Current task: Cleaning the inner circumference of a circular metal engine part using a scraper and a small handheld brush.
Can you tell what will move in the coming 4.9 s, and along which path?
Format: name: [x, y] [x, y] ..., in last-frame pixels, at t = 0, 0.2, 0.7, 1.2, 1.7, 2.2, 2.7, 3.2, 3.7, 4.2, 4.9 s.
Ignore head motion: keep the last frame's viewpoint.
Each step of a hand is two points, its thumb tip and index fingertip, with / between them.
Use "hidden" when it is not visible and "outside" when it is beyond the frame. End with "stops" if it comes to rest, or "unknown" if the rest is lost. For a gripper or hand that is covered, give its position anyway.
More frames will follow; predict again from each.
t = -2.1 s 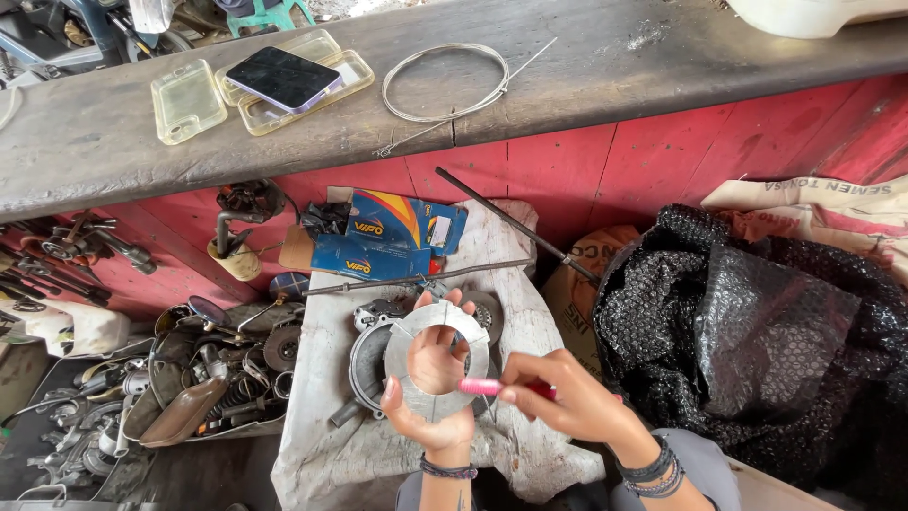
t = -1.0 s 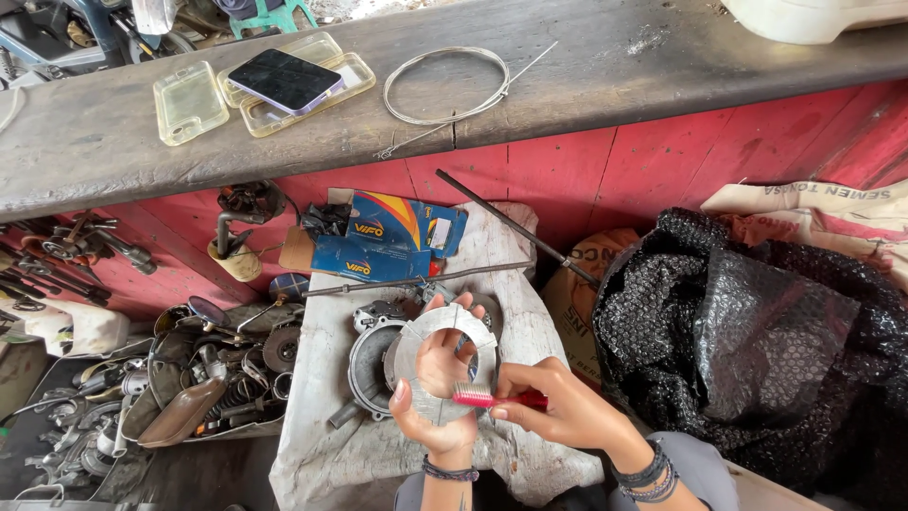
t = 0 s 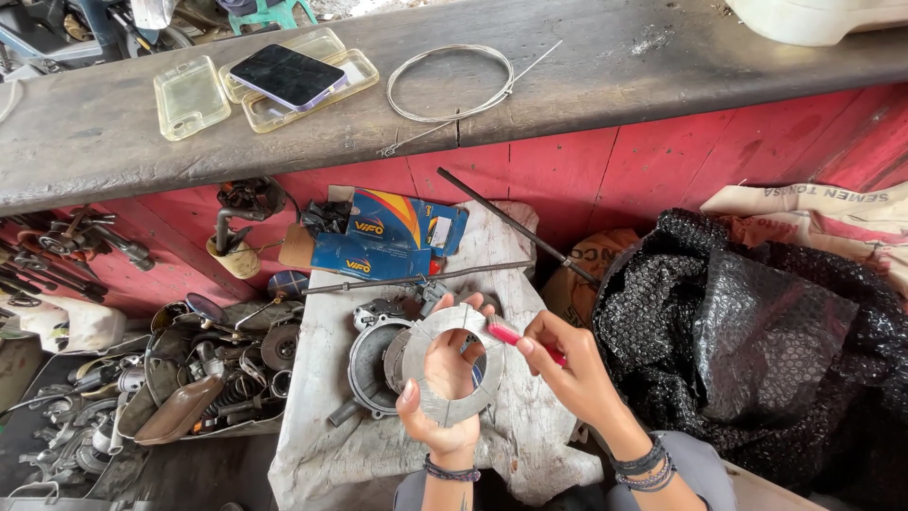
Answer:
gray metal ring plate: [453, 365] [458, 367] [477, 375] [485, 373] [497, 375] [512, 385] [518, 385] [519, 378] [506, 375] stops
pink toothbrush: [545, 352] [550, 355] [557, 354] [557, 354] [566, 326] [585, 326] [593, 332] [575, 349] [556, 345] [537, 384] [538, 395]
left hand: [418, 381]/[451, 299] [419, 381]/[460, 301] [455, 389]/[490, 310] [465, 390]/[496, 312] [491, 399]/[520, 315] [500, 411]/[544, 329] [509, 409]/[554, 341] [513, 399]/[546, 330] [500, 389]/[530, 326] [493, 383]/[517, 310] [494, 390]/[516, 312]
right hand: [519, 340]/[532, 358] [528, 344]/[538, 362] [533, 344]/[544, 358] [536, 346]/[545, 361] [556, 317]/[544, 334] [564, 336]/[563, 339] [564, 350]/[567, 348] [572, 352]/[579, 331] [553, 341]/[542, 325] [535, 348]/[530, 320] [535, 350]/[535, 323]

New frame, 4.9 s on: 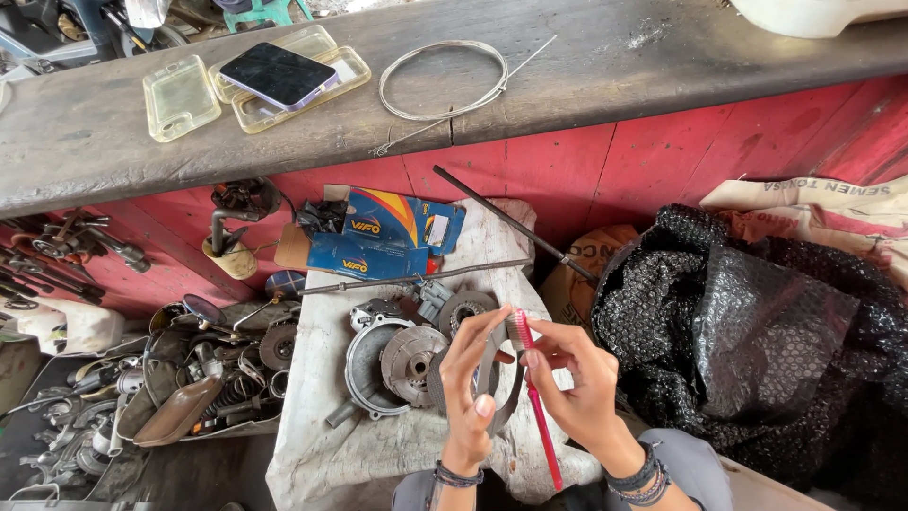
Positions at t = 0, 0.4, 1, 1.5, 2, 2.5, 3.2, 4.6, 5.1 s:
gray metal ring plate: [498, 376] [478, 370] [494, 377] [503, 378] [492, 376] [505, 377] [497, 378] [449, 369] [451, 369]
pink toothbrush: [536, 397] [522, 418] [529, 404] [529, 399] [528, 412] [533, 398] [530, 406] [543, 430] [526, 455]
left hand: [489, 396]/[513, 314] [458, 390]/[496, 317] [487, 390]/[527, 335] [499, 392]/[538, 331] [481, 386]/[525, 343] [508, 394]/[546, 345] [490, 391]/[533, 347] [390, 377]/[446, 301] [395, 380]/[451, 302]
right hand: [532, 351]/[533, 324] [509, 373]/[508, 347] [525, 367]/[525, 344] [529, 365]/[531, 341] [517, 375]/[511, 348] [532, 365]/[532, 339] [521, 371]/[515, 343] [497, 388]/[491, 378] [478, 417]/[474, 408]

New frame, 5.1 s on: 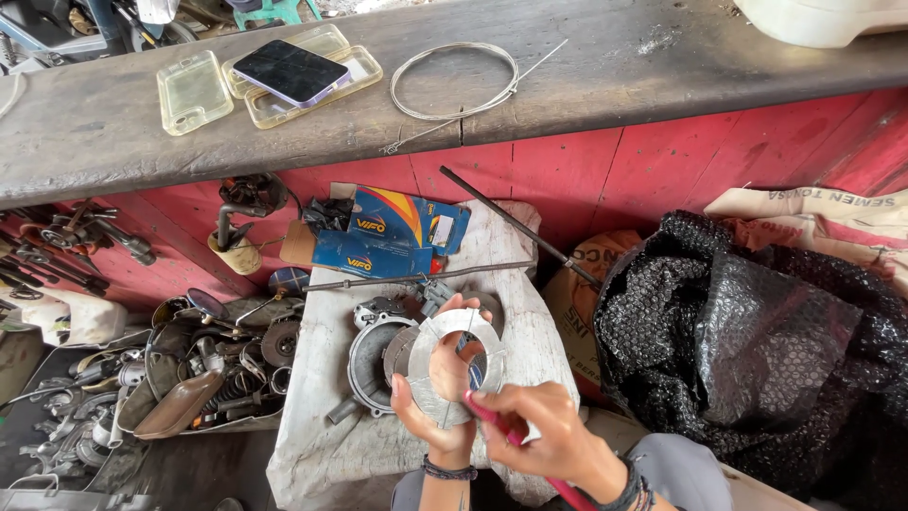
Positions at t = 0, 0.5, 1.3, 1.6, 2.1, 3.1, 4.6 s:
gray metal ring plate: [455, 366] [481, 369] [486, 369] [447, 364] [454, 370] [498, 379] [466, 361]
pink toothbrush: [528, 454] [522, 454] [517, 440] [524, 442] [544, 412] [548, 403] [518, 448]
left hand: [401, 375]/[457, 300] [439, 377]/[500, 313] [454, 373]/[501, 309] [398, 376]/[442, 301] [400, 379]/[456, 307] [472, 389]/[523, 320] [419, 357]/[475, 299]
right hand: [481, 416]/[477, 406] [488, 418]/[484, 397] [494, 416]/[493, 396] [478, 413]/[472, 394] [510, 366]/[510, 349] [532, 357]/[537, 335] [476, 432]/[469, 413]

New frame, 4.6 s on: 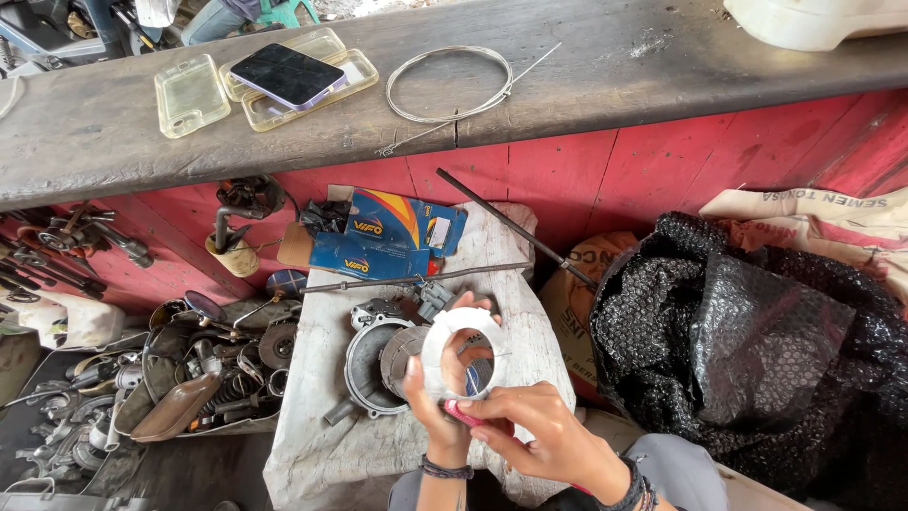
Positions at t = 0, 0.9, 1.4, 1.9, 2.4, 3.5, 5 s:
gray metal ring plate: [463, 361] [438, 364] [438, 364] [438, 366] [434, 365] [454, 370] [487, 367]
pink toothbrush: [514, 447] [532, 424] [519, 444] [543, 408] [518, 448] [542, 406] [528, 428]
left hand: [416, 356]/[471, 299] [379, 366]/[435, 301] [381, 364]/[436, 300] [376, 370]/[436, 303] [375, 371]/[431, 301] [398, 371]/[463, 308] [459, 361]/[511, 317]
right hand: [472, 432]/[465, 412] [486, 392]/[479, 377] [471, 421]/[460, 400] [502, 370]/[499, 355] [466, 418]/[460, 395] [510, 364]/[509, 342] [494, 398]/[491, 377]

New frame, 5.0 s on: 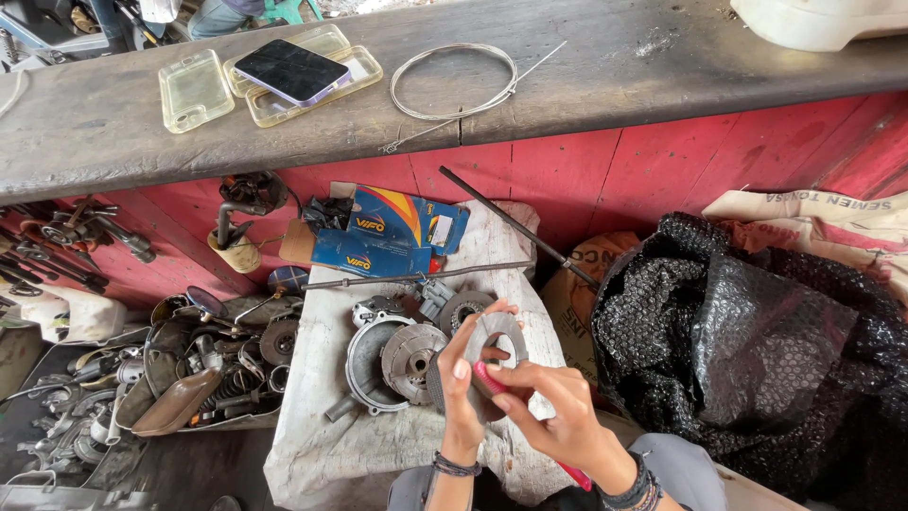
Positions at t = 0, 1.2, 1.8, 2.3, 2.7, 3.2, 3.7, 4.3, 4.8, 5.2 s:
gray metal ring plate: [491, 365] [435, 359] [439, 360] [456, 363] [470, 370] [487, 374] [499, 370] [481, 364] [457, 361] [447, 361]
pink toothbrush: [531, 426] [528, 427] [528, 430] [544, 407] [550, 396] [548, 393] [543, 400] [532, 418] [525, 426] [536, 406]
left hand: [463, 358]/[514, 315] [379, 364]/[427, 297] [387, 366]/[434, 300] [404, 365]/[461, 303] [417, 366]/[482, 316] [455, 376]/[518, 331] [489, 369]/[517, 311] [466, 357]/[496, 305] [421, 363]/[459, 301] [397, 362]/[445, 300]
right hand: [497, 396]/[494, 374] [482, 390]/[480, 373] [480, 395]/[473, 377] [501, 365]/[495, 343] [523, 350]/[522, 330] [531, 350]/[532, 327] [524, 353]/[523, 331] [503, 380]/[495, 358] [479, 399]/[475, 382] [496, 365]/[489, 343]

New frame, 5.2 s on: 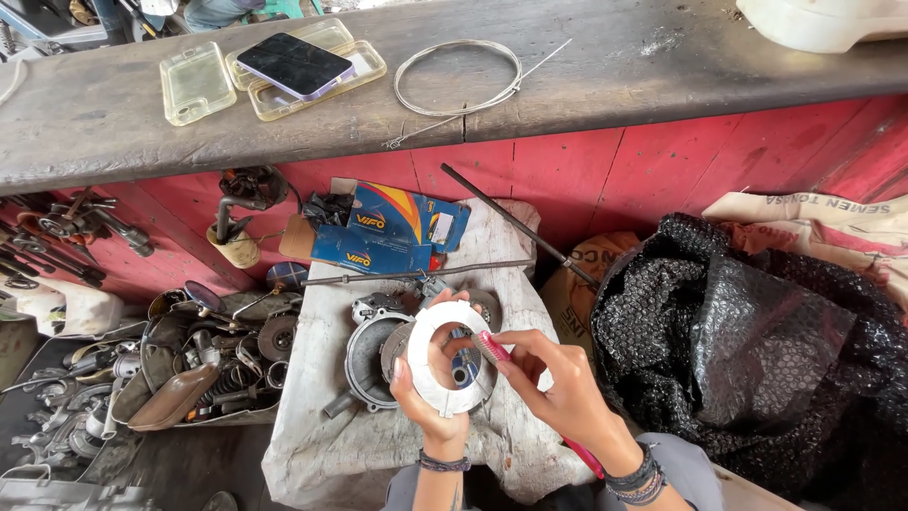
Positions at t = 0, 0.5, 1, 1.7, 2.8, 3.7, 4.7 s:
gray metal ring plate: [451, 358] [437, 355] [482, 366] [494, 369] [495, 368] [501, 369] [446, 356]
left hand: [402, 357]/[450, 296] [383, 353]/[433, 294] [450, 361]/[501, 309] [478, 377]/[511, 311] [477, 374]/[512, 308] [487, 367]/[532, 329] [389, 346]/[448, 293]
right hand: [500, 362]/[493, 340] [498, 384]/[491, 359] [513, 357]/[517, 328] [522, 350]/[524, 321] [520, 355]/[521, 331] [516, 371]/[514, 341] [515, 353]/[503, 323]

